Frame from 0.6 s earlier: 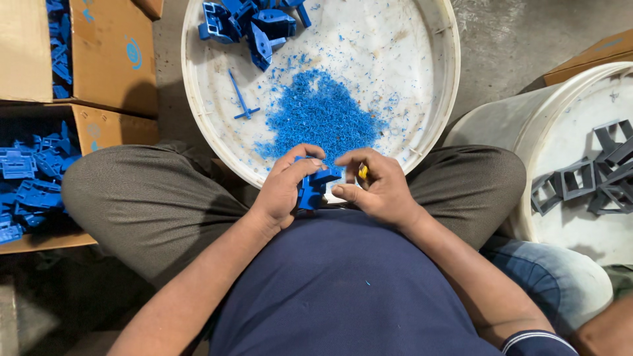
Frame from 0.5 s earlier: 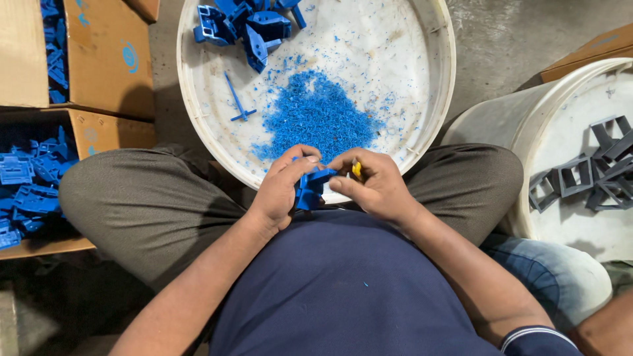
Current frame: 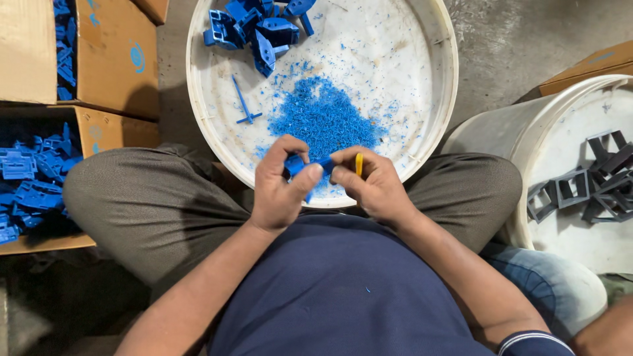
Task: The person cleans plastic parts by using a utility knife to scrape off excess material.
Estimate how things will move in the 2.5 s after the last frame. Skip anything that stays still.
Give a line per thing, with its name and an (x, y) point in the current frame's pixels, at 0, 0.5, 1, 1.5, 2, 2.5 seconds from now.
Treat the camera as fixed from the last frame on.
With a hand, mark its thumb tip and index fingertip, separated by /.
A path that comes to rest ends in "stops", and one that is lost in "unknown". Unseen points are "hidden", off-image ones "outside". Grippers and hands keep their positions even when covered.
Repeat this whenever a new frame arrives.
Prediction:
yellow utility knife: (359, 164) (341, 171) (368, 170) (394, 153) (392, 155) (373, 149)
blue plastic part: (308, 171) (312, 182) (275, 164) hidden hidden hidden
blue plastic part: (265, 53) (265, 53) (265, 53) (265, 53) (265, 60) (279, 101)
left hand: (317, 169)/(310, 155) (310, 158)/(308, 165) (297, 144)/(289, 147) outside (269, 70)/(258, 75) (291, 128)/(284, 128)
right hand: (337, 176)/(333, 164) (315, 194)/(337, 173) (351, 178)/(356, 172) (384, 162)/(383, 143) (387, 163)/(382, 153) (364, 161)/(361, 147)

